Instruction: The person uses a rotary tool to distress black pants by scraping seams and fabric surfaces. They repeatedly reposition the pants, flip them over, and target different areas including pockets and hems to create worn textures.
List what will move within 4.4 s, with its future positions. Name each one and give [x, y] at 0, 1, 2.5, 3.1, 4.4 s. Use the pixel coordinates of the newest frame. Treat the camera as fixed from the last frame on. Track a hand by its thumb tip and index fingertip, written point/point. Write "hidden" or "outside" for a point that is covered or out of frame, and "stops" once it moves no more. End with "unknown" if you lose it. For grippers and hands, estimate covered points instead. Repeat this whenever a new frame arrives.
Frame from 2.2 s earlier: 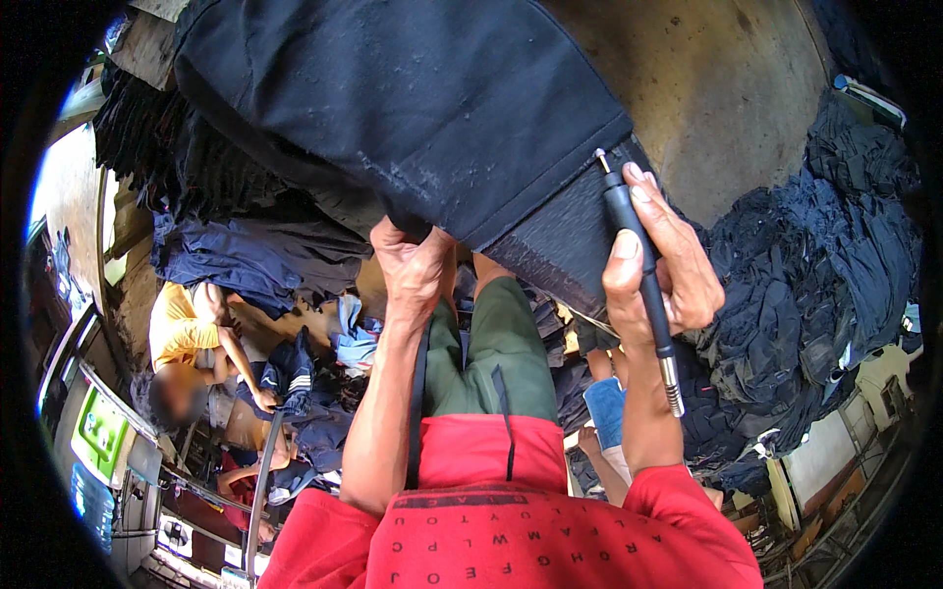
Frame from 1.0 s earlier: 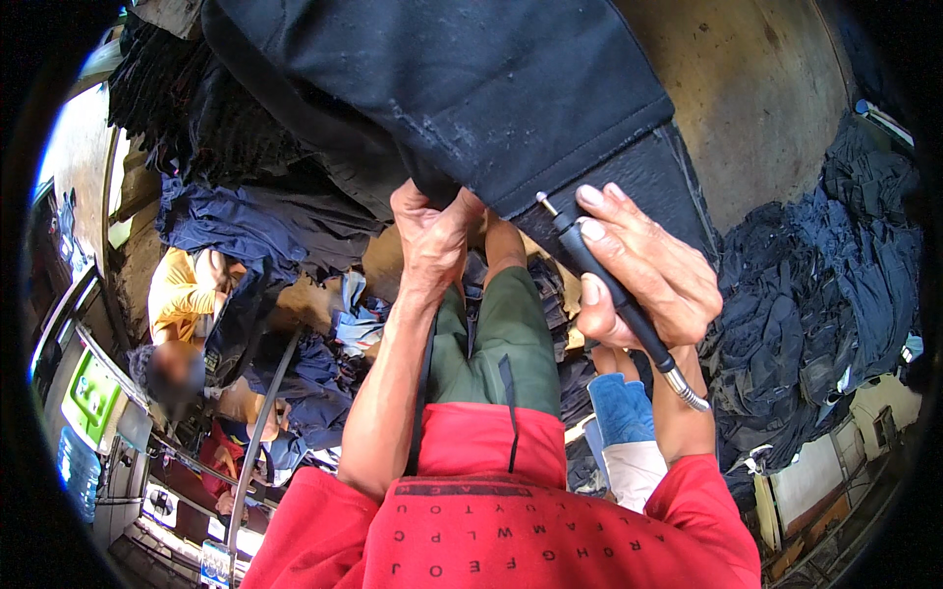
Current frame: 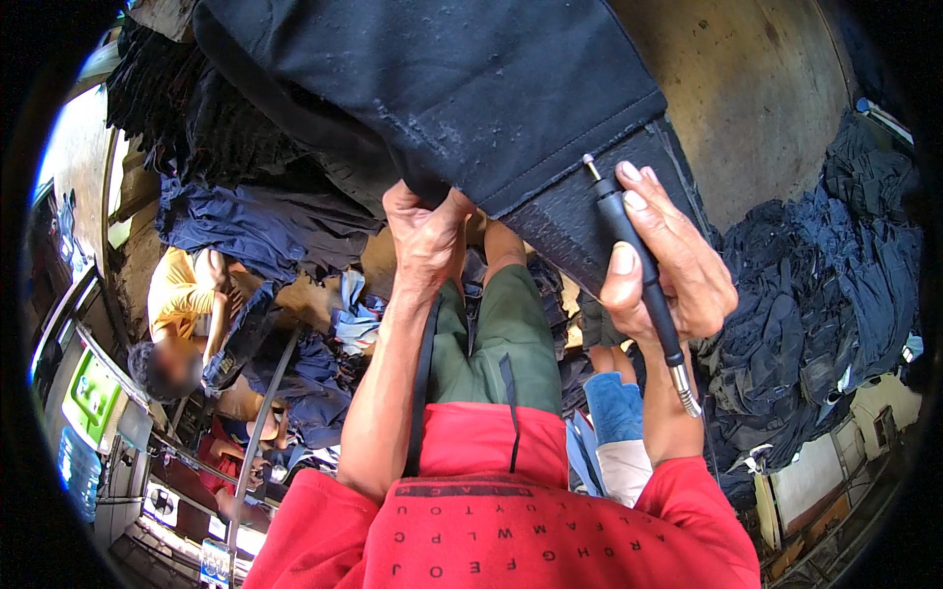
black rotary tool handpiece: [639, 265] [741, 250] [712, 334] [736, 264] [460, 199]
black short pants: [442, 91] [412, 52] [633, 218] [616, 133] [449, 2]
left hand: [469, 183]/[462, 166] [446, 187]/[417, 147] [496, 165]/[443, 55] outside [370, 126]/[319, 32]
right hand: [633, 237]/[636, 182] [764, 225]/[750, 170] [715, 293]/[730, 295] [705, 252]/[755, 242] [414, 148]/[389, 95]

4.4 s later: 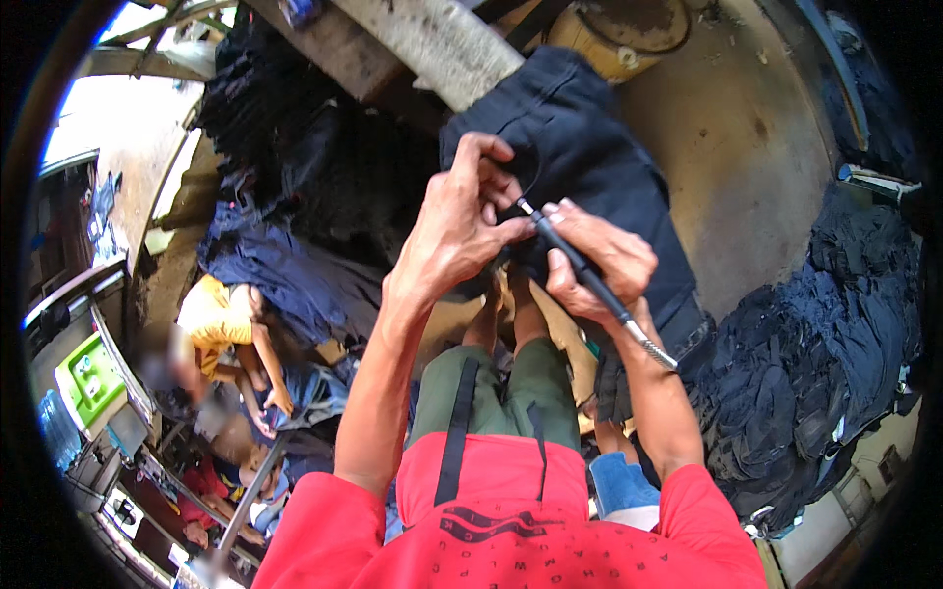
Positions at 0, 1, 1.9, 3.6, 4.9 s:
black rotary tool handpiece: [586, 275] [568, 270] [576, 263] [596, 258] [628, 320]
black short pants: [582, 169] [562, 181] [566, 173] [568, 182] [594, 205]
left hand: [525, 228]/[506, 161] [517, 231]/[511, 159] [532, 234]/[498, 157] [540, 252]/[488, 172] [536, 185]/[482, 124]
right hand: [562, 247]/[560, 218] [552, 253]/[547, 226] [565, 248]/[560, 212] [564, 244]/[582, 213] [594, 308]/[624, 295]

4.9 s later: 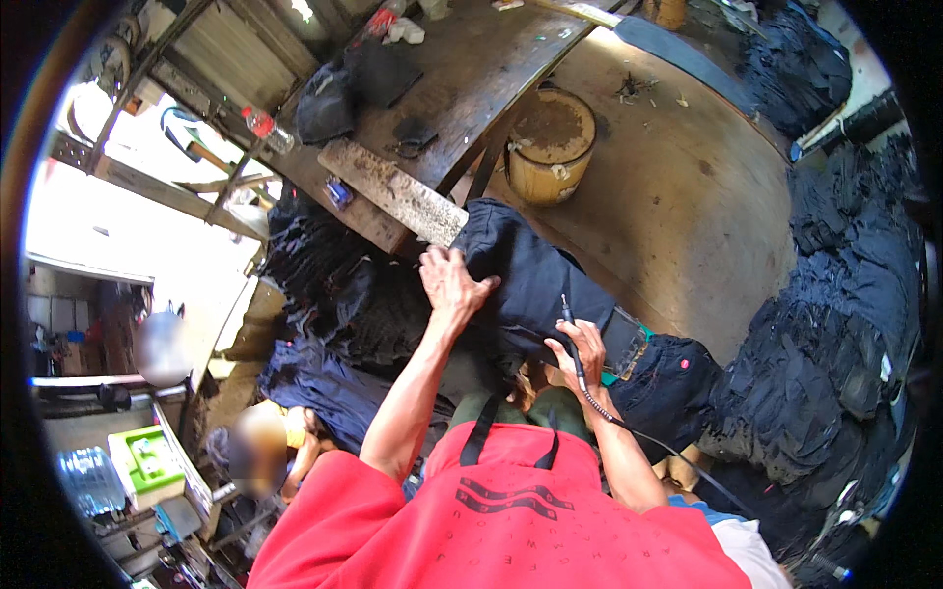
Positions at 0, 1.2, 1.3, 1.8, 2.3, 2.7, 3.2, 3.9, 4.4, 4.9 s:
black rotary tool handpiece: [573, 342] [592, 275] [605, 281] [602, 289] [606, 286] [585, 287] [588, 274] [612, 280] [493, 291] [486, 287]
black short pants: [528, 280] [492, 258] [496, 256] [493, 266] [497, 266] [497, 267] [495, 257] [503, 271] [485, 251] [475, 246]
left hand: [495, 280]/[456, 253] [444, 258]/[396, 259] [447, 256]/[417, 262] [440, 249]/[428, 255] [453, 264]/[419, 276] [449, 251]/[415, 233] [433, 255]/[410, 257] [454, 257]/[429, 265] [459, 254]/[434, 252] [458, 254]/[441, 251]
right hand: [550, 342]/[561, 325] [555, 260]/[573, 248] [573, 266]/[587, 257] [563, 273]/[582, 264] [569, 276]/[585, 259] [554, 276]/[570, 259] [569, 259]/[573, 246] [577, 270]/[590, 256] [477, 283]/[472, 265] [476, 281]/[468, 266]

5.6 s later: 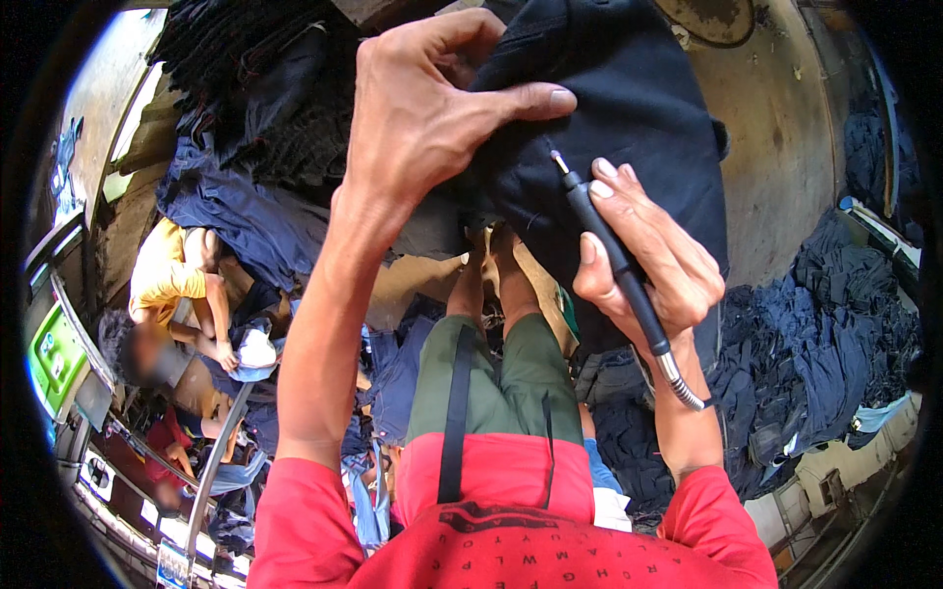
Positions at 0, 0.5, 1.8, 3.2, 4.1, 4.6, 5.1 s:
black rotary tool handpiece: [613, 253] [623, 268] [641, 260] [672, 318] [666, 320] [677, 330] [671, 302]
black short pants: [611, 133] [608, 138] [603, 151] [621, 178] [618, 186] [624, 195] [609, 196]
left hand: [554, 105]/[532, 69] [556, 103]/[533, 68] [546, 102]/[521, 73] outside outside outside outside
right hand: [593, 222]/[602, 181] [604, 234]/[612, 193] [620, 224]/[629, 184] [655, 288]/[663, 255] [650, 288]/[656, 259] [662, 297]/[670, 272] [651, 266]/[665, 234]

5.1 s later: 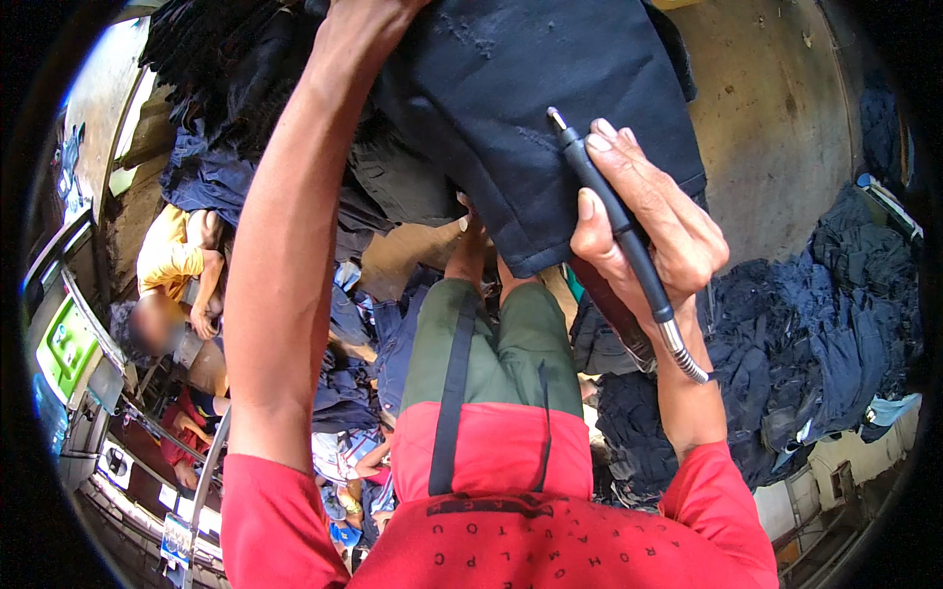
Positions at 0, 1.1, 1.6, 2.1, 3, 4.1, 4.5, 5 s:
black rotary tool handpiece: [622, 228] [620, 266] [611, 278] [715, 311] [641, 340] [640, 336] [649, 332] [625, 341]
black short pants: [533, 110] [534, 118] [530, 123] [532, 100] [525, 134] [533, 142] stops
right hand: [593, 185]/[599, 142] [598, 228]/[601, 184] [594, 241]/[593, 199] [716, 284]/[726, 233] [634, 308]/[646, 276] [629, 303]/[639, 276] [640, 296]/[653, 265] [612, 313]/[620, 289]

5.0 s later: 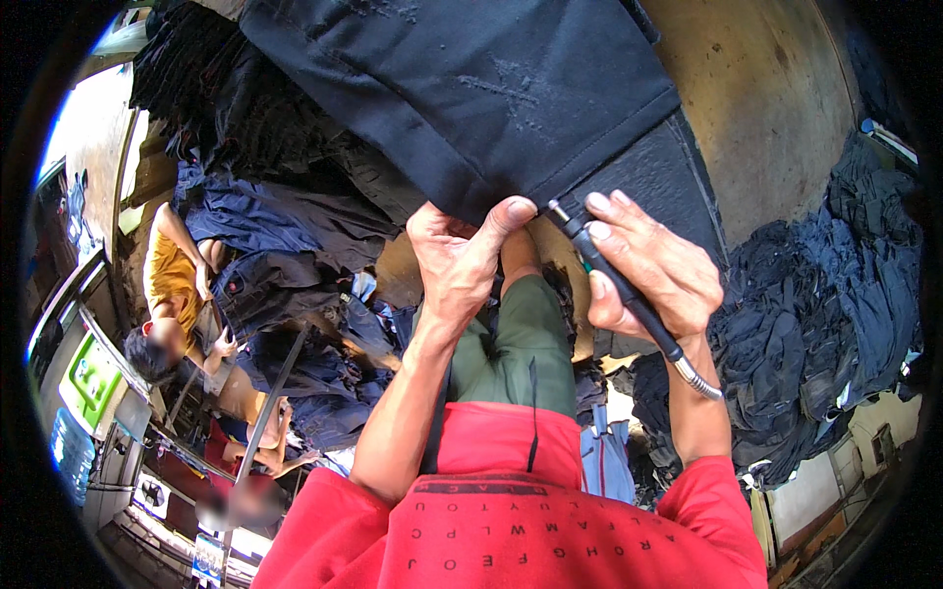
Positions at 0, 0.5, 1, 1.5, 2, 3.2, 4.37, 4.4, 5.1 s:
black rotary tool handpiece: [619, 286] [682, 257] [641, 274] [657, 263] [673, 251] [626, 273] [670, 278] [666, 277] [670, 253]
left hand: [527, 206]/[507, 176] [512, 185]/[499, 166] [513, 182]/[505, 166] [514, 191]/[498, 165] [509, 187]/[493, 159] [506, 173]/[502, 161] [514, 151]/[505, 127] [513, 153]/[505, 130] [510, 134]/[499, 117]
right hand: [599, 256]/[600, 224] [663, 218]/[668, 179] [620, 241]/[620, 203] [645, 231]/[643, 187] [657, 215]/[663, 171] [609, 246]/[606, 209] [650, 250]/[650, 212] [645, 254]/[644, 217] [645, 227]/[648, 186]

